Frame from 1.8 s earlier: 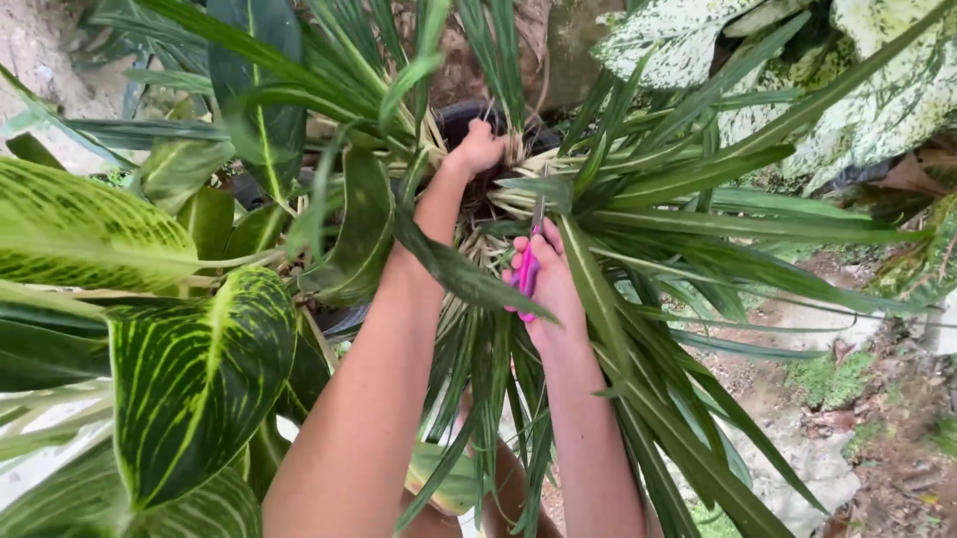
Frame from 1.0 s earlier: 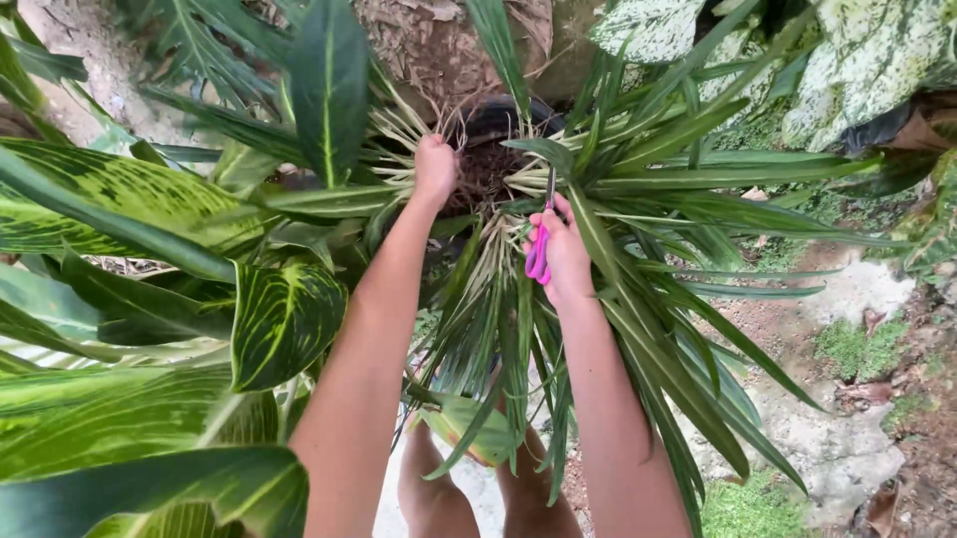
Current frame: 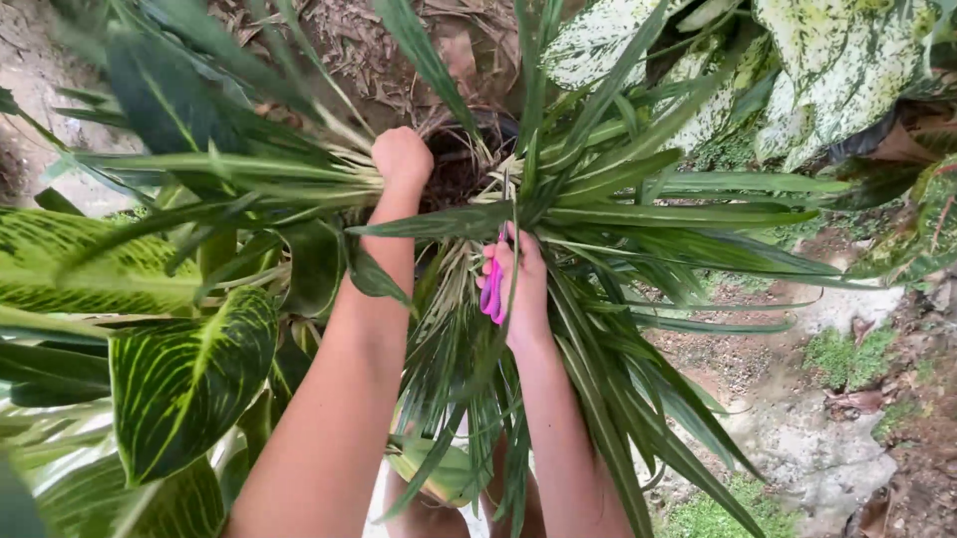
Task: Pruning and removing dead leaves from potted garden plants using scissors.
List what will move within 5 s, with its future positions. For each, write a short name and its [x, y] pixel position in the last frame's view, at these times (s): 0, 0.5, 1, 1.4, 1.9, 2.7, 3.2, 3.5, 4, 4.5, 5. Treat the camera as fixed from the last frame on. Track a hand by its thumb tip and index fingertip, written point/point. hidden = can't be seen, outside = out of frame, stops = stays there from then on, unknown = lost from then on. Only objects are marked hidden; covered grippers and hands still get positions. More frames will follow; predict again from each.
pink-handled scissors: [498, 254] [492, 252] [521, 243] [510, 244] [521, 242] [495, 501] outside outside outside outside outside
bunch of dry brown leaf strands: [401, 126] [440, 138] [437, 93] [472, 127] [447, 78] [443, 350] outside outside [90, 521] [63, 522] [63, 522]
left hand: [411, 145]/[410, 149] [431, 158]/[431, 161] [444, 94]/[458, 109] [490, 142]/[475, 151] [453, 83]/[456, 104] [445, 510]/[437, 491] outside outside outside outside outside
right hand: [501, 245]/[503, 228] [495, 240]/[500, 218] [525, 228]/[524, 210] [513, 231]/[514, 210] [524, 229]/[525, 207] [480, 441]/[478, 424] outside outside outside outside outside

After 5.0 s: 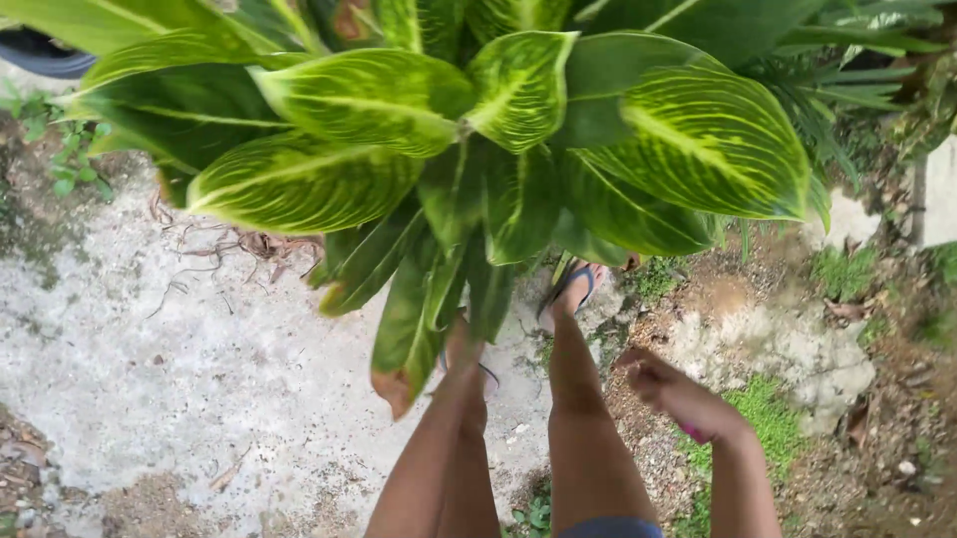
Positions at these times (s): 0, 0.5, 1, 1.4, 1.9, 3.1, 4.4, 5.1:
pink-handled scissors: [685, 424] [674, 163] [685, 73] [572, 114] [654, 62] [663, 58] hidden hidden
left hand: [480, 321]/[469, 314] [672, 159]/[676, 163] [582, 39]/[572, 21] outside [594, 9]/outside [548, 91]/[543, 91] [668, 137]/[676, 106] [593, 111]/[595, 116]
right hand: [622, 387]/[608, 373] [661, 121]/[658, 112] [680, 51]/[670, 55] [559, 69]/[561, 70] [653, 21]/[648, 26] [652, 33]/[651, 36] [643, 52]/[641, 38] [656, 72]/[646, 41]

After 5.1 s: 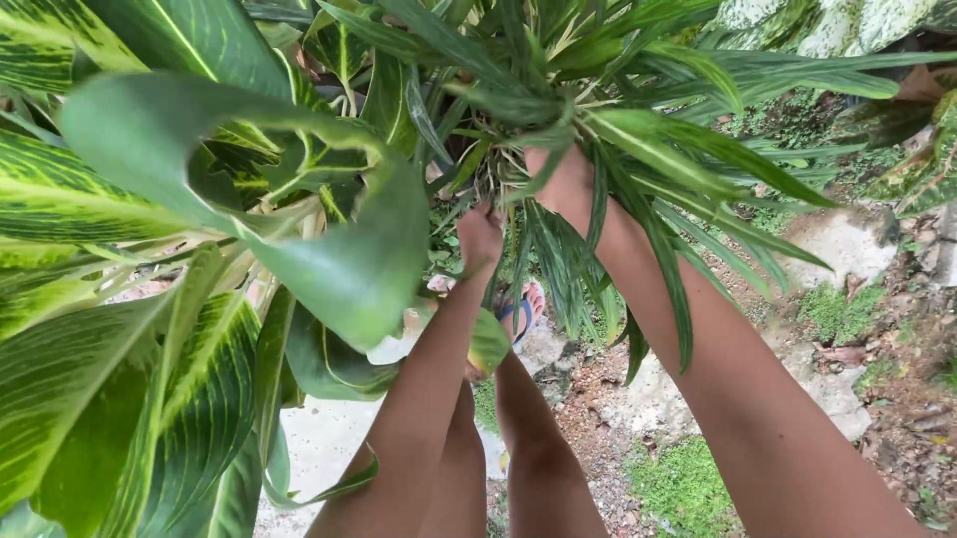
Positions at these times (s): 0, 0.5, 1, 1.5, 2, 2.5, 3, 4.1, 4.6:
bunch of dry brown leaf strands: [487, 206] [459, 188] [469, 176] [479, 163] [489, 150] [474, 152] hidden hidden [479, 151]
left hand: [495, 209]/[500, 211] [459, 196]/[455, 199] [474, 163]/[467, 172] [457, 193]/[453, 189] [489, 182]/[485, 167] [478, 174]/[456, 144] [473, 179]/[464, 172] [447, 192]/[445, 178] [472, 160]/[471, 149]
right hand: [549, 174]/[536, 140] [535, 171]/[520, 134] [527, 167]/[513, 130] [561, 173]/[532, 127] [547, 167]/[530, 133] [548, 162]/[524, 123] [562, 165]/[540, 128] [563, 179]/[541, 137] [547, 168]/[534, 128]

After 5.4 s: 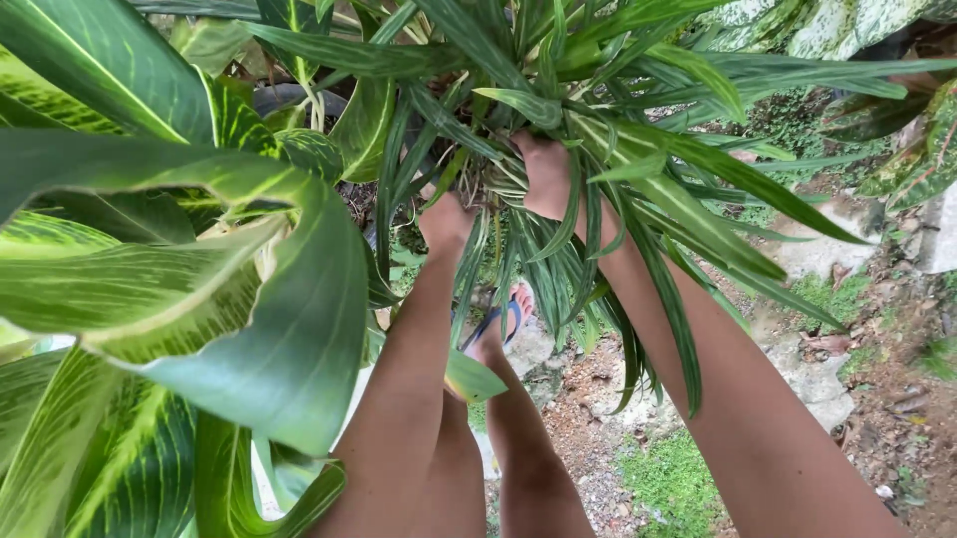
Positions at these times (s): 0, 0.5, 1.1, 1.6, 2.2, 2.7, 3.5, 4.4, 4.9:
pink-handled scissors: hidden hidden hidden [502, 324] [425, 506] outside hidden hidden hidden
bunch of dry brown leaf strands: [464, 191] [474, 184] hidden hidden [301, 504] [13, 490] [99, 428] hidden hidden
left hand: [475, 204]/[456, 198] [473, 197]/[468, 196] [467, 278]/[451, 266] [479, 386]/[467, 361] [314, 518]/[315, 504] [54, 501]/[20, 493] [329, 479]/[324, 457] [511, 297]/[490, 282] [489, 173]/[474, 185]
right hand: [537, 184]/[516, 148] [537, 187]/[513, 142] [523, 198]/[509, 151] [505, 333]/[503, 294] [398, 480]/[402, 484] [153, 533]/[167, 531] [444, 526]/[448, 497] [525, 299]/[528, 296] [563, 189]/[564, 188]

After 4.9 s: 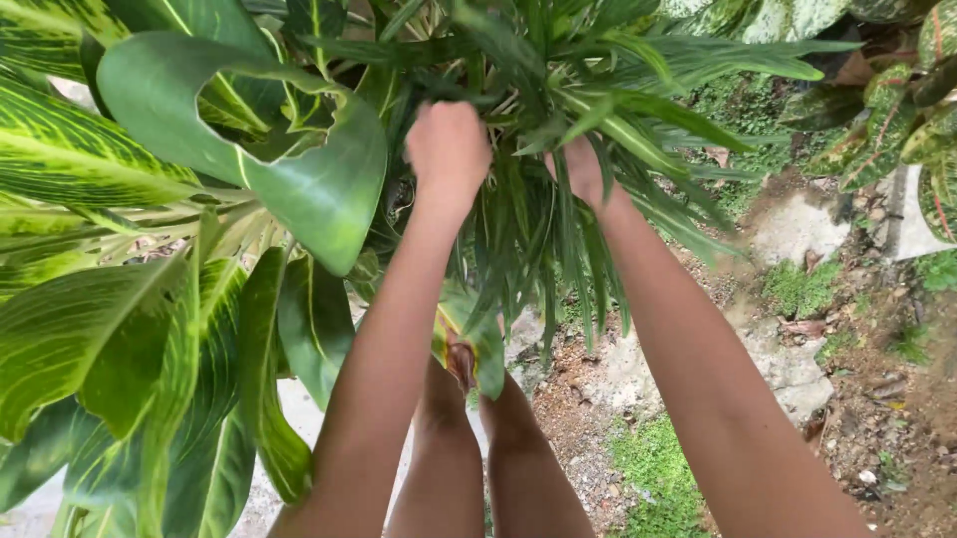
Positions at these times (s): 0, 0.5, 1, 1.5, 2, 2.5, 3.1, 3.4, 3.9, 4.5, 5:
pink-handled scissors: hidden hidden hidden hidden [677, 380] [618, 336] [699, 314] [599, 216] [611, 265] [606, 196] [585, 168]
withered yellow leaf with dry strands: hidden hidden hidden hidden hidden hidden [593, 184] [581, 182] [588, 239] [565, 191] [568, 183]
left hand: [475, 133]/[464, 145] [492, 139]/[487, 141] [493, 170]/[488, 173] [478, 240]/[474, 224] [680, 377]/[666, 385] [610, 236]/[616, 186] [555, 209]/[565, 185] [562, 211]/[570, 176] [563, 234]/[591, 188] [538, 185]/[550, 173] [545, 183]/[551, 168]
right hand: [547, 155]/[548, 155] [565, 157]/[566, 154] [565, 162]/[564, 165] [560, 189]/[555, 183] [661, 382]/[659, 355] [624, 336]/[618, 324] [681, 294]/[668, 303] [595, 169]/[608, 194] [593, 258]/[592, 258] [599, 191]/[598, 178] [577, 176]/[579, 175]

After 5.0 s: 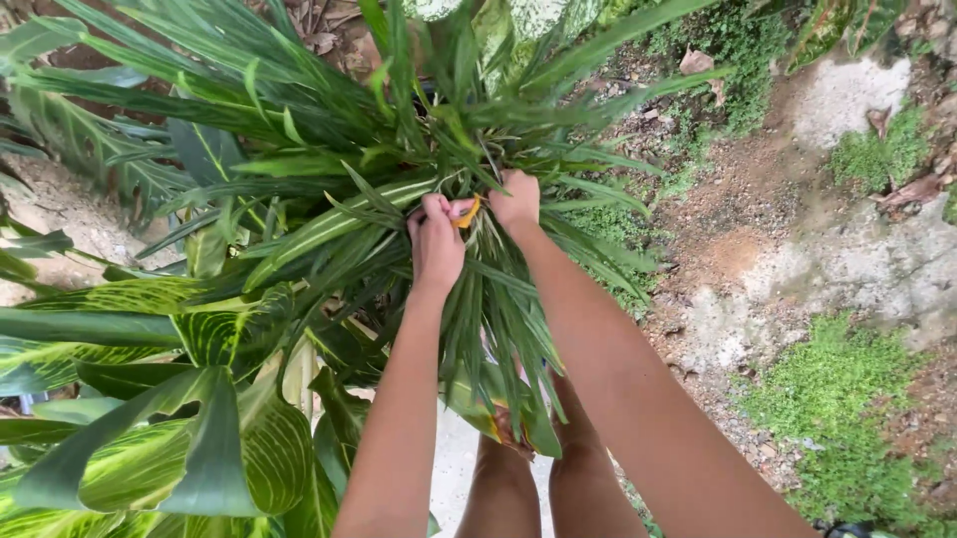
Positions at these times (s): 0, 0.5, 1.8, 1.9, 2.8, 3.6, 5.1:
pink-handled scissors: [498, 176] [563, 252] [511, 466] [499, 505] outside [576, 493] [426, 188]
withered yellow leaf with dry strands: [467, 212] [470, 215] [416, 475] [412, 493] outside hidden hidden
left hand: [450, 221]/[445, 207] [454, 225]/[450, 209] [434, 463]/[433, 443] [419, 488]/[405, 472] outside [458, 463]/[443, 441] [402, 251]/[349, 216]
right hand: [494, 188]/[497, 185] [537, 253]/[534, 251] [503, 488]/[492, 473] [497, 526]/[488, 510] outside [537, 445]/[537, 441] [416, 196]/[415, 187]

